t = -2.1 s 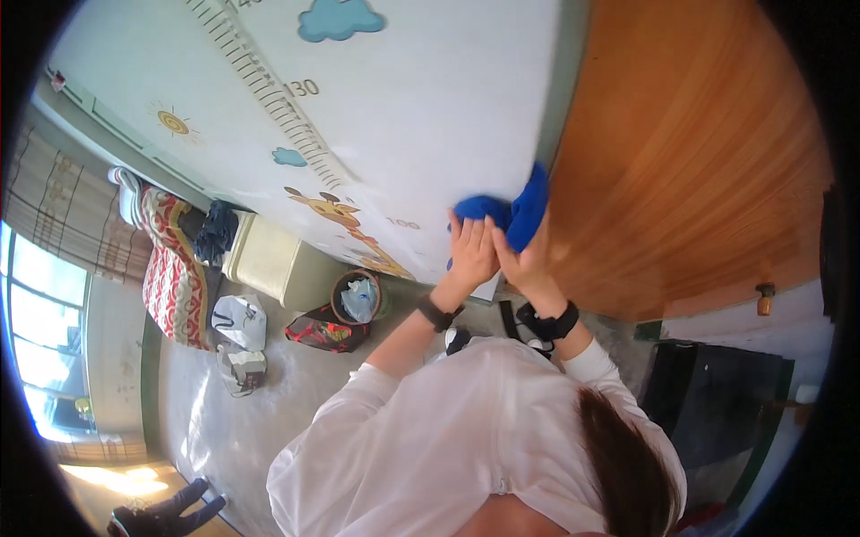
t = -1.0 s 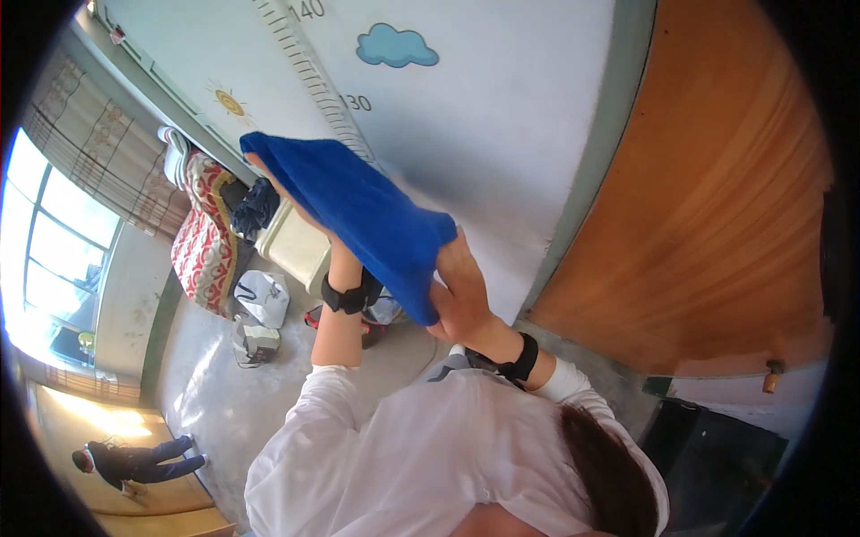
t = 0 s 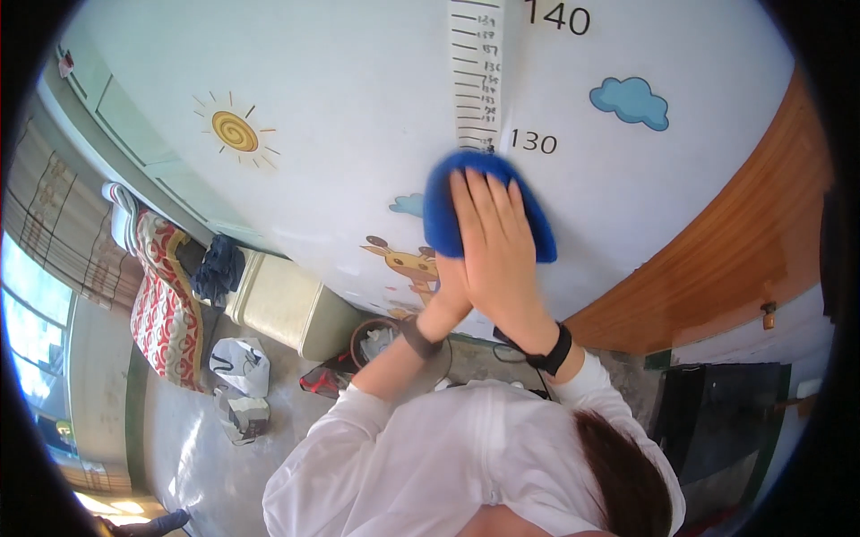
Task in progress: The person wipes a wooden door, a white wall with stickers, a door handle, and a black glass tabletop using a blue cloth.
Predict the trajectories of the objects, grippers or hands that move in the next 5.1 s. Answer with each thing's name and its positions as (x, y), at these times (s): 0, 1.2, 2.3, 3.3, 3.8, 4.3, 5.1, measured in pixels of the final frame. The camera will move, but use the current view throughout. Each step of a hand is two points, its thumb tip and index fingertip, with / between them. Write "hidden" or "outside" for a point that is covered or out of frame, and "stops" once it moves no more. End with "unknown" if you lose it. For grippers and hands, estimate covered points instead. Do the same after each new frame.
blue cloth: (484, 201) (500, 233) (472, 285) (444, 406) (346, 435) (285, 434) (227, 302)
left hand: (499, 237)/(475, 197) (477, 202)/(464, 175) (469, 270)/(462, 254) (428, 421)/(422, 399) (317, 450)/(313, 436) (269, 448)/(268, 448) (208, 307)/(210, 305)
right hand: (459, 238)/(460, 176) (517, 226)/(514, 169) (477, 235)/(485, 205) (450, 385)/(449, 375) (393, 432)/(392, 421) (296, 416)/(293, 404) (249, 292)/(249, 284)

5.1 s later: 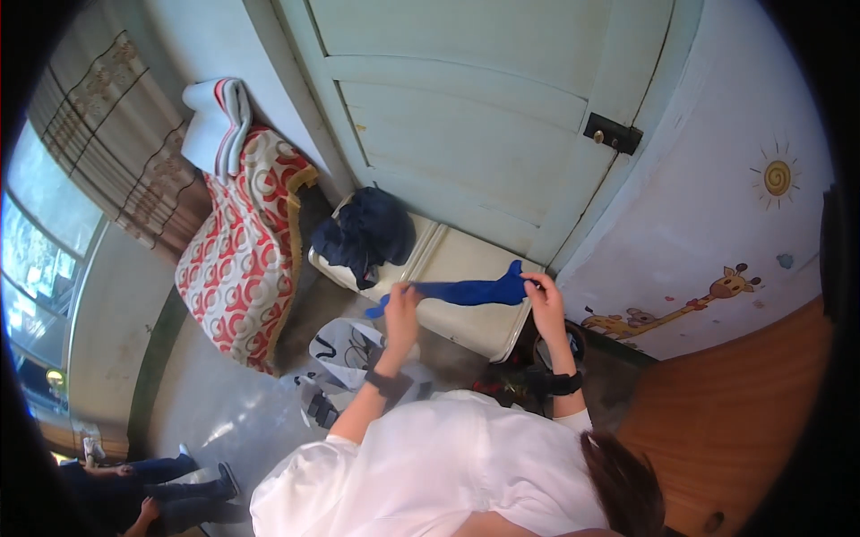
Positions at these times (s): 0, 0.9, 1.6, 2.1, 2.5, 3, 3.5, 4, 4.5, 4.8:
blue cloth: (465, 291) (410, 82) (504, 107) (487, 100) (482, 69) (490, 95) (426, 57) (486, 105) (531, 121) (443, 91)
left hand: (412, 291)/(411, 287) (420, 103)/(413, 80) (497, 122)/(499, 99) (465, 110)/(474, 86) (470, 80)/(474, 54) (472, 110)/(477, 84) (418, 64)/(393, 38) (490, 127)/(490, 99) (519, 129)/(527, 108) (440, 103)/(436, 83)
right hand: (525, 286)/(523, 277) (422, 98)/(413, 75) (504, 117)/(504, 99) (486, 106)/(487, 90) (486, 75)/(488, 49) (512, 105)/(521, 80) (453, 63)/(447, 42) (525, 113)/(524, 95) (557, 125)/(561, 107) (465, 102)/(466, 85)

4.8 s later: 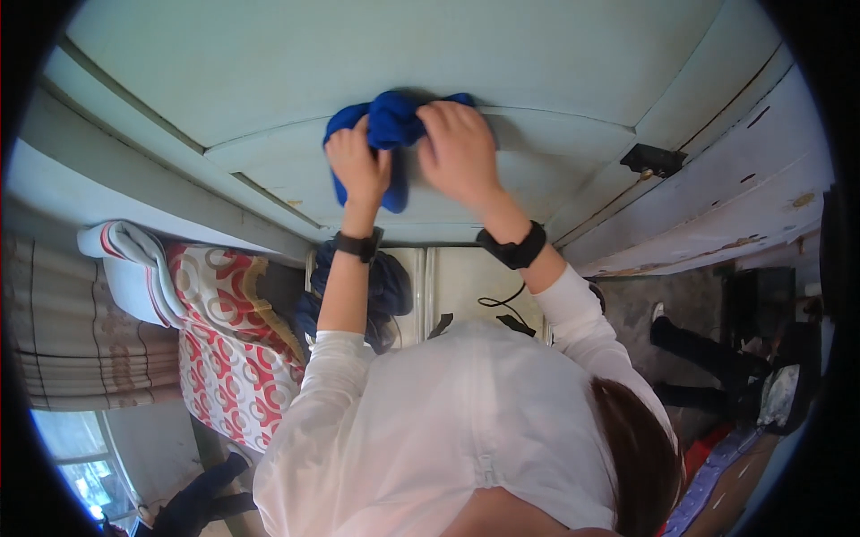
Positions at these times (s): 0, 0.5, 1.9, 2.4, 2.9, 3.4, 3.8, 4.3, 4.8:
blue cloth: (390, 128) (497, 125) (593, 163) (438, 154) (405, 226) (507, 199) (547, 221) (489, 326) (487, 288)
left hand: (386, 140)/(371, 115) (486, 154)/(485, 120) (581, 151)/(602, 129) (415, 148)/(426, 113) (373, 208)/(365, 189) (492, 168)/(489, 149) (523, 204)/(528, 174) (453, 315)/(457, 310) (441, 292)/(440, 287)
right hand: (432, 138)/(426, 112) (537, 140)/(541, 112) (590, 213)/(602, 200) (483, 211)/(492, 191) (431, 242)/(436, 226) (517, 225)/(526, 212) (546, 256)/(559, 242) (509, 325)/(516, 318) (517, 290)/(522, 282)

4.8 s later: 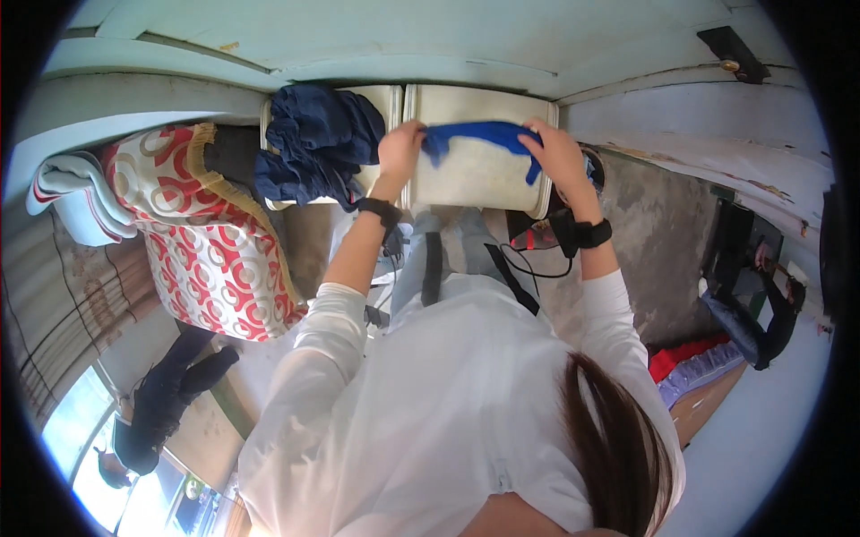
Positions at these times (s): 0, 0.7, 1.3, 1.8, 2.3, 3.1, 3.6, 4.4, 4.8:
blue cloth: (481, 137) (465, 215) (462, 146) (467, 204) (519, 130) (455, 161) (454, 143) outside outside
left hand: (422, 137)/(421, 132) (417, 204)/(416, 204) (422, 186)/(419, 184) (429, 177)/(424, 183) (466, 160)/(468, 156) (407, 184)/(403, 180) (399, 136)/(399, 128) (281, 70)/(282, 63) (290, 39)/(287, 30)
right hand: (519, 145)/(526, 137) (506, 201)/(509, 196) (509, 196)/(510, 191) (525, 186)/(523, 179) (559, 181)/(559, 174) (501, 154)/(501, 146) (512, 107)/(512, 94) outside outside

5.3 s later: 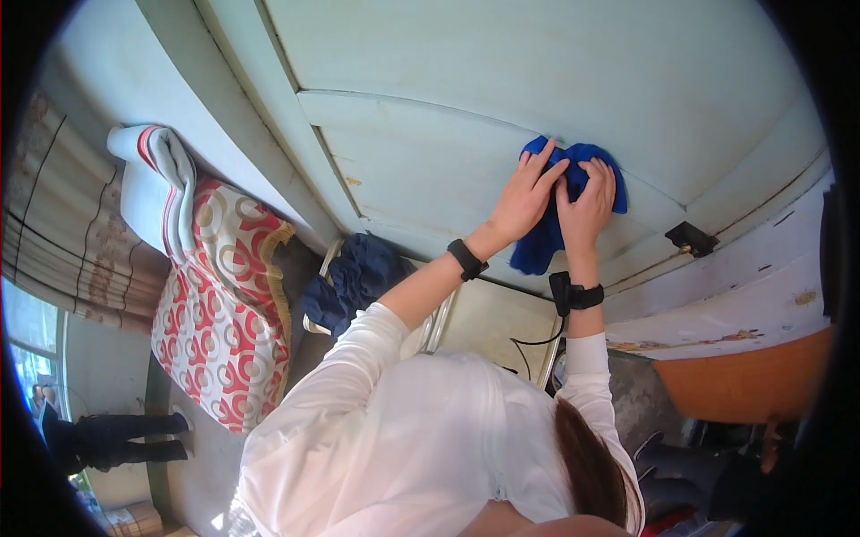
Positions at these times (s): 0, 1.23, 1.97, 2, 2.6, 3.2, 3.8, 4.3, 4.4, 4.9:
blue cloth: (564, 195) (619, 198) (377, 139) (388, 143) (444, 162) (536, 197) (567, 209) (645, 243) (653, 247) (642, 251)
left hand: (545, 184)/(559, 162) (613, 199)/(632, 178) (423, 126)/(414, 107) (438, 128)/(429, 112) (440, 152)/(436, 138) (553, 191)/(565, 172) (552, 216)/(558, 189) (636, 254)/(655, 240) (626, 262)/(640, 248) (618, 273)/(626, 261)
right hand: (565, 175)/(582, 163) (615, 198)/(629, 183) (425, 147)/(417, 127) (439, 152)/(432, 134) (442, 173)/(438, 154) (553, 204)/(557, 183) (570, 212)/(577, 184) (669, 238)/(687, 224) (650, 234)/(659, 217) (668, 233)/(677, 223)

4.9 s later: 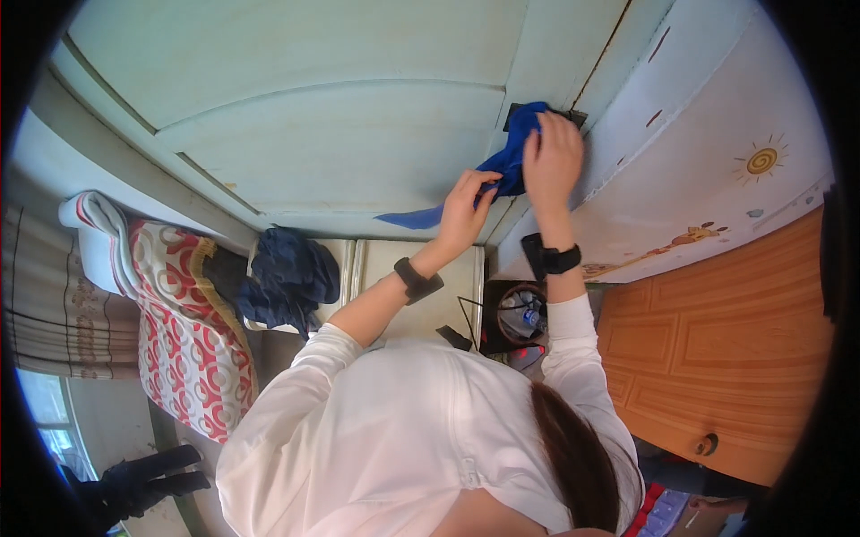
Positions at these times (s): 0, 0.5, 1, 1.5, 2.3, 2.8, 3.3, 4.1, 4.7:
blue cloth: (508, 161) (498, 194) (506, 226) (503, 184) (396, 183) (262, 182) (263, 223) (432, 183) (422, 231)
left hand: (489, 194)/(493, 178) (462, 217)/(461, 205) (485, 209)/(490, 204) (479, 217)/(478, 215) (374, 214)/(377, 217) (265, 225)/(273, 228) (278, 238)/(282, 240) (396, 216)/(399, 213) (393, 261)/(395, 265)
right hand: (533, 132)/(541, 118) (509, 175)/(515, 158) (551, 173)/(561, 165) (530, 134)/(545, 125) (394, 154)/(403, 129) (247, 180)/(230, 157) (271, 199)/(255, 180) (446, 177)/(455, 149) (422, 209)/(429, 184)

